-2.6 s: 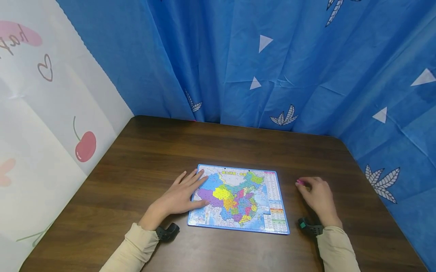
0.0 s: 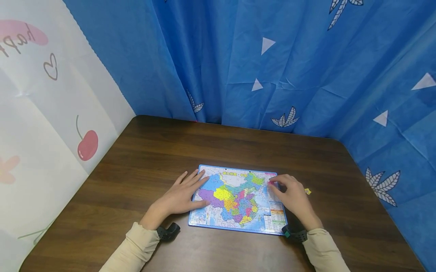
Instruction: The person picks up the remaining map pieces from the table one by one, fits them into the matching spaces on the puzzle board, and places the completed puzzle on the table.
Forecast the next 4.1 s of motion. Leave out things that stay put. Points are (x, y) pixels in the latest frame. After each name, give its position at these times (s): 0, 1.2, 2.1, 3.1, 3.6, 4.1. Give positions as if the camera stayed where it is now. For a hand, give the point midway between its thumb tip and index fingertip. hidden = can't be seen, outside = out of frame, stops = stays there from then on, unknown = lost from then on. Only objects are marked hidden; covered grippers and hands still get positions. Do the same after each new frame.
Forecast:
small pink map puzzle piece: (272, 182) (253, 190) stops
right hand: (271, 186) (252, 194) (251, 193) (276, 187) (293, 188) (305, 190)

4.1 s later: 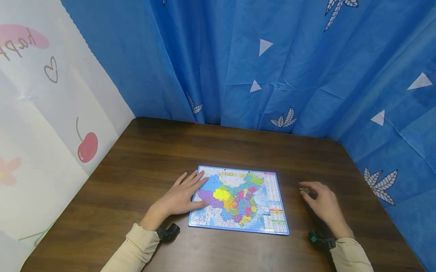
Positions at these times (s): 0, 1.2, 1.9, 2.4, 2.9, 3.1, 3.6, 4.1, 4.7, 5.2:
small yellow map puzzle piece: (305, 190) (304, 190) (296, 186) (284, 183) (273, 182) (266, 183) (259, 185) (252, 188) (248, 191) (246, 193)
right hand: (304, 190) (306, 191) (297, 187) (284, 185) (272, 186) (266, 186) (257, 189) (250, 193) (245, 195) (243, 197)

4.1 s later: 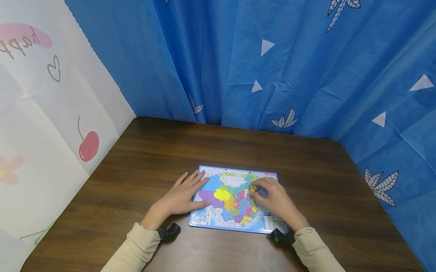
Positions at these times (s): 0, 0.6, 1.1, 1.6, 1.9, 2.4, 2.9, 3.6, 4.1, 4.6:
small yellow map puzzle piece: (253, 188) (249, 191) (247, 193) (247, 194) (247, 193) (247, 193) (246, 193) (245, 193) (246, 193) hidden

